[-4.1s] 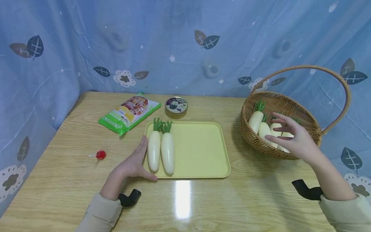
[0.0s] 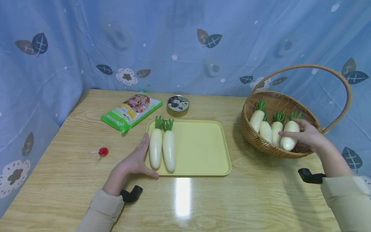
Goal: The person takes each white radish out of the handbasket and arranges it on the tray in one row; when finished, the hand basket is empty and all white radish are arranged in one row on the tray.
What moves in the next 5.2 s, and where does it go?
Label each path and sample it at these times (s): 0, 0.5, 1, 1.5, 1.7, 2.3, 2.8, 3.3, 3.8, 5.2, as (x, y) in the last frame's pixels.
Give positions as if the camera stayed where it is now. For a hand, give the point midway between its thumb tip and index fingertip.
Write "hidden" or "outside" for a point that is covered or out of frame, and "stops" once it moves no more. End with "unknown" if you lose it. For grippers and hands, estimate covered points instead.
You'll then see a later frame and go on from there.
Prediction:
white radish with green top: (290, 135) (292, 131) (287, 129) (277, 129) (274, 130) (259, 135) (241, 141) (224, 145) (209, 146) (185, 150)
right hand: (291, 125) (292, 121) (287, 117) (278, 117) (275, 118) (259, 123) (239, 129) (220, 134) (204, 138) (180, 143)

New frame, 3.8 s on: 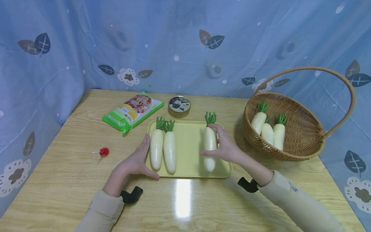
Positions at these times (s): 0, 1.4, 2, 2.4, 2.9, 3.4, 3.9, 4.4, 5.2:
white radish with green top: (210, 148) (186, 151) (182, 152) stops
right hand: (205, 139) (181, 144) (177, 145) (177, 146) (177, 146) (180, 143) (187, 139) (197, 136) (216, 130)

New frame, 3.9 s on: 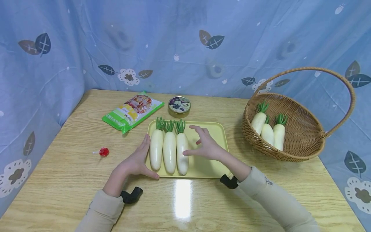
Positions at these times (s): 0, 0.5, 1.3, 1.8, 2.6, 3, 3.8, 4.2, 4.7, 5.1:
right hand: (187, 140) (197, 136) (216, 130) (230, 125) (251, 119) (261, 113) (266, 103) (264, 105) (261, 108) (259, 112)

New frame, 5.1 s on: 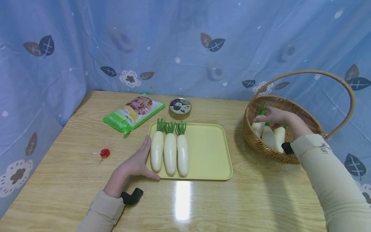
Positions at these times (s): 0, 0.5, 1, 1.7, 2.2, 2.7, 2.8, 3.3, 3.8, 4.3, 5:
white radish with green top: (259, 125) (258, 123) (258, 123) (259, 123) (265, 121) (274, 120) (275, 120) (277, 122) (276, 125) (271, 130) (256, 140)
right hand: (259, 114) (257, 118) (256, 119) (258, 117) (265, 113) (272, 111) (274, 110) (276, 110) (275, 112) (272, 117) (256, 127)

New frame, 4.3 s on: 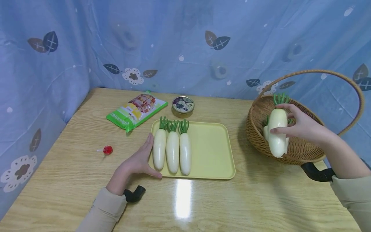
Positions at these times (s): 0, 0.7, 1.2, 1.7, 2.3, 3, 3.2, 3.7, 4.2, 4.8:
white radish with green top: (278, 131) (262, 141) (248, 147) (237, 149) (220, 151) (204, 154) (201, 154) (198, 154) stops
right hand: (277, 118) (261, 127) (247, 134) (235, 136) (219, 141) (202, 146) (199, 146) (195, 145) (195, 145) (192, 145)

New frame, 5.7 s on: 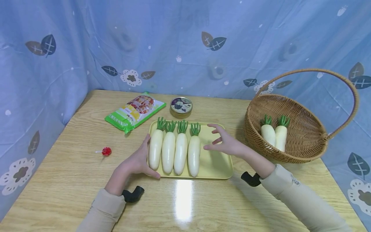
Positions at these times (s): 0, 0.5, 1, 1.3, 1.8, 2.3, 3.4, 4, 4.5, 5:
right hand: (207, 136) (220, 132) (234, 129) (244, 127) (267, 125) (278, 126) (283, 132) (282, 134) (281, 134) (283, 132)

